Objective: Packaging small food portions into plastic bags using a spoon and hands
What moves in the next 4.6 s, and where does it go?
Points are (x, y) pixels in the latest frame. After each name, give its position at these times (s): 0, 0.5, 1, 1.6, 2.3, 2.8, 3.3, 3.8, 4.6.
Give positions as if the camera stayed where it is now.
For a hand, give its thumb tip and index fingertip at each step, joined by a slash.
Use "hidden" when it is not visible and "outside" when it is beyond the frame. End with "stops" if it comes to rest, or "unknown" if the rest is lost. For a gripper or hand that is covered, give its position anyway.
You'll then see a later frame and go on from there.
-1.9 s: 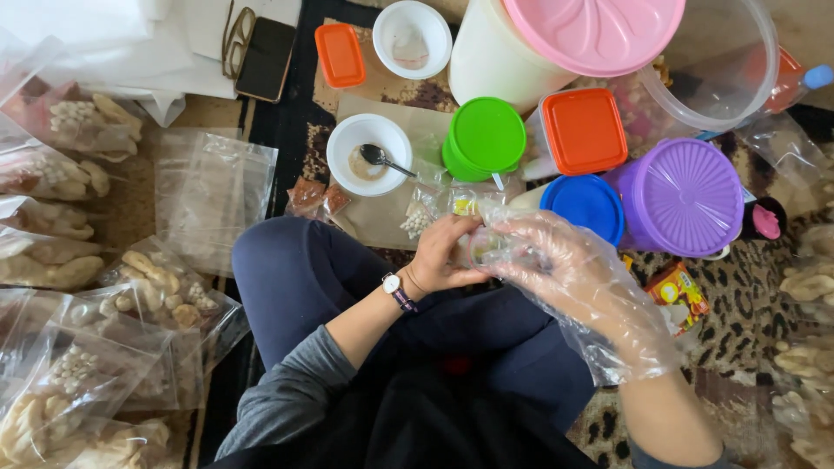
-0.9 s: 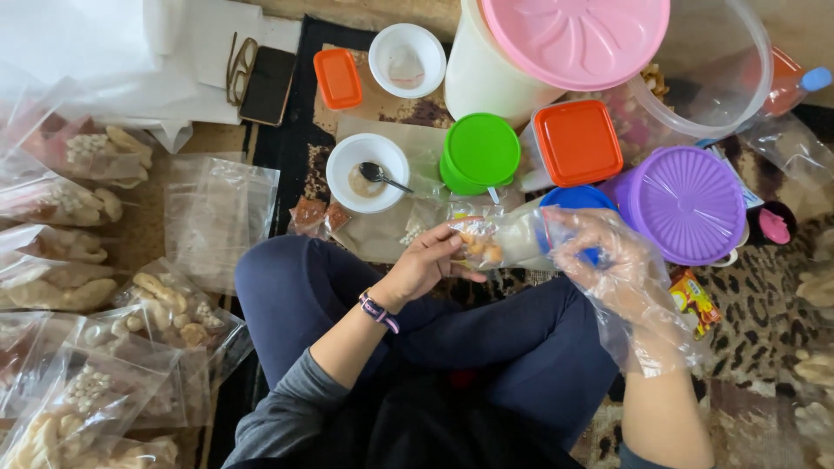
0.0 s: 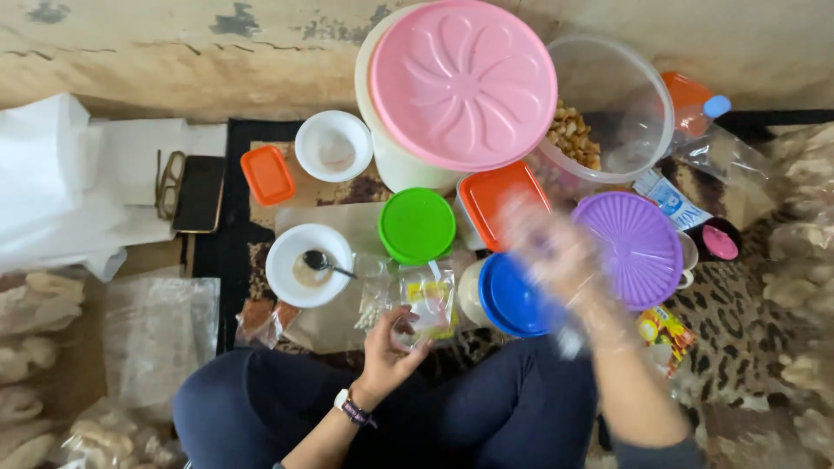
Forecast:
small zip bag of golden snack pieces: (407, 332) (410, 320) (404, 322) (398, 337) (411, 358) (410, 340) (411, 348) (406, 347) (406, 355)
left hand: (429, 342)/(408, 310) (430, 326)/(412, 299) (426, 330)/(400, 300) (425, 352)/(393, 309) (407, 355)/(403, 345) (409, 353)/(400, 333) (397, 338)/(396, 329) (389, 333)/(390, 330) (395, 340)/(395, 338)
right hand: (516, 236)/(517, 217) (545, 175)/(549, 171) (581, 169)/(575, 170) (398, 346)/(396, 326) (428, 348)/(439, 328) (405, 367)/(421, 321) (433, 340)/(434, 332) (426, 336)/(435, 332) (422, 348)/(432, 342)

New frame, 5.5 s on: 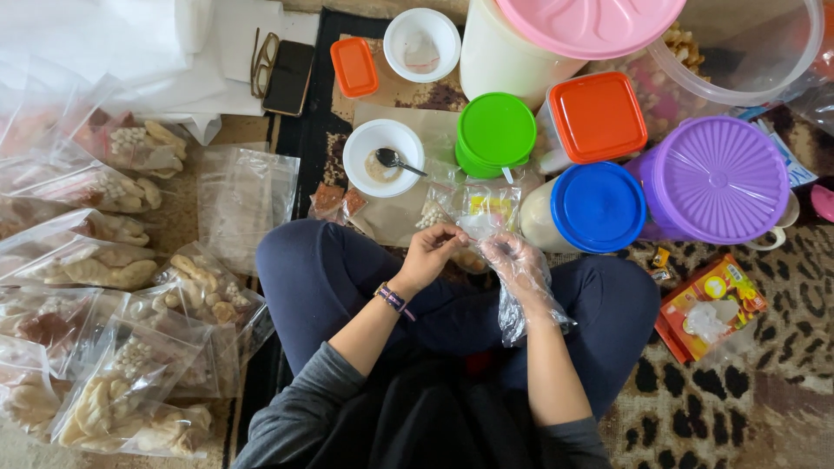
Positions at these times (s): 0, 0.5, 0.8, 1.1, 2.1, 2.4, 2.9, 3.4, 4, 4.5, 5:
small zip bag of golden snack pieces: (474, 245) (477, 243) (476, 243) (475, 242) (451, 220) (456, 220) (453, 213) (461, 234) stops
large round pink lid: (589, 7) (589, 7) (589, 7) (589, 7) (589, 7) (589, 7) (589, 7) (589, 7) outside hidden hidden
left hand: (468, 234)/(468, 232) (474, 251)/(472, 245) (469, 245)/(469, 242) (466, 242)/(465, 240) (438, 211)/(436, 209) (447, 226)/(443, 220) (441, 228)/(433, 211) (448, 233)/(435, 200) (258, 217)/(229, 197) (296, 214)/(231, 189) (302, 207)/(235, 167)
right hand: (480, 243)/(489, 241) (479, 252)/(486, 250) (481, 248)/(488, 248) (480, 244)/(489, 248) (457, 206)/(462, 209) (473, 203)/(482, 201) (459, 218)/(470, 196) (491, 210)/(499, 205) (672, 46)/(653, 29) unknown

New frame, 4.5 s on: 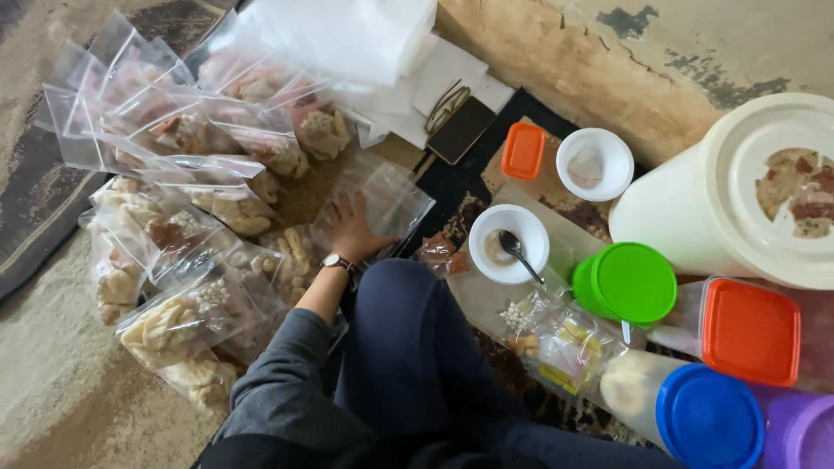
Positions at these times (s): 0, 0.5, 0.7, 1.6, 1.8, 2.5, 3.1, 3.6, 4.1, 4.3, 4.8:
larger clear zip bag: (375, 206) (370, 210) (361, 216) (514, 398) (525, 418) (537, 414) (531, 440) (531, 432) (528, 431) (529, 432) (550, 447)
left hand: (397, 244)/(358, 195) (407, 242)/(372, 180) (387, 223)/(352, 167) (496, 341)/(530, 356) (504, 361)/(538, 369) (519, 385)/(547, 419) (531, 387)/(532, 379) (543, 403)/(508, 372) (538, 400)/(525, 405) (536, 399)/(523, 399) (578, 440)/(524, 375)

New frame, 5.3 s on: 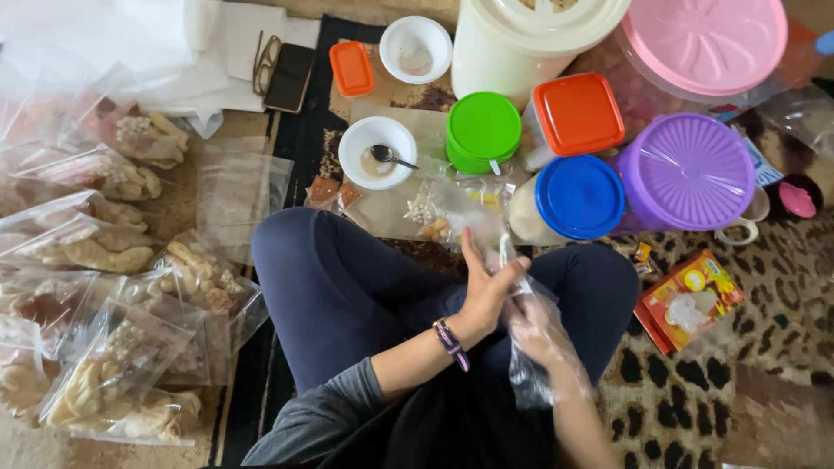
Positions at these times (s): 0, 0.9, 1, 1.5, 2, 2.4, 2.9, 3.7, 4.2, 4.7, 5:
larger clear zip bag: (493, 258) (486, 249) (481, 248) (452, 240) (439, 269) (437, 267) (440, 266) (440, 263) (437, 262) (442, 249) (459, 251)
round blue lid: (580, 197) (580, 197) (580, 197) (580, 197) (580, 197) (582, 194) (595, 194) (586, 118) stops
pale dried food piece: hidden hidden hidden hidden hidden hidden hidden hidden (552, 185) (554, 237) (495, 298)
left hand: (527, 260)/(460, 228) (523, 267)/(455, 234) (510, 265)/(451, 237) (448, 241)/(445, 229) (433, 261)/(421, 258) (432, 257)/(433, 258) (433, 255)/(434, 256) (432, 249)/(443, 255) (430, 246)/(446, 254) (430, 231)/(441, 239) (441, 233)/(453, 236)
right hand: (500, 297)/(500, 288) (438, 240)/(451, 230) (432, 239)/(446, 230) (457, 309)/(444, 285) (542, 238)/(561, 207) (550, 230)/(561, 223) (600, 225)/(608, 214) (575, 160)/(578, 140) (544, 222)/(534, 198) (546, 259)/(553, 249) (494, 315)/(494, 287)

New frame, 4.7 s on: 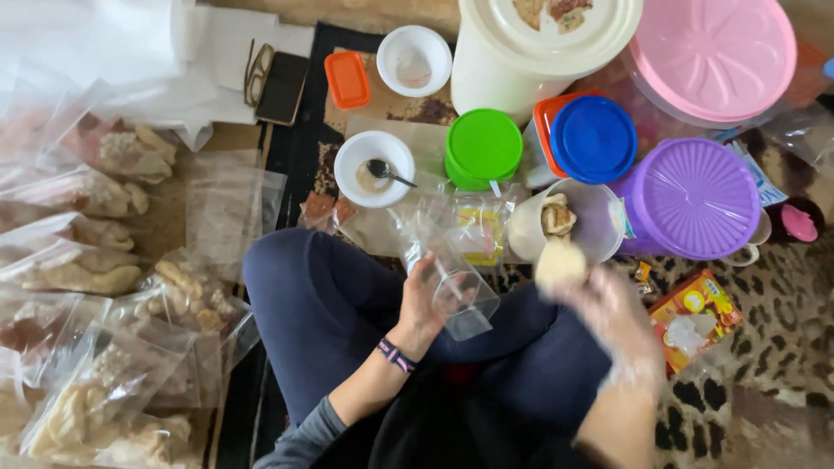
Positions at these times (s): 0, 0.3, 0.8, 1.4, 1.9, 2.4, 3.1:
larger clear zip bag: (443, 271) (462, 276) (461, 275) (459, 280) stops
round blue lid: (593, 138) (593, 138) (593, 138) (593, 138) (596, 140) (592, 226) (591, 226)
pale dried food piece: (560, 266) (499, 330) (433, 241) stops
right hand: (553, 290)/(559, 278) (498, 349)/(498, 317) (556, 312)/(564, 287) (640, 232)/(661, 216) (581, 185)/(587, 180) (581, 271)/(593, 274) (505, 317)/(512, 299)

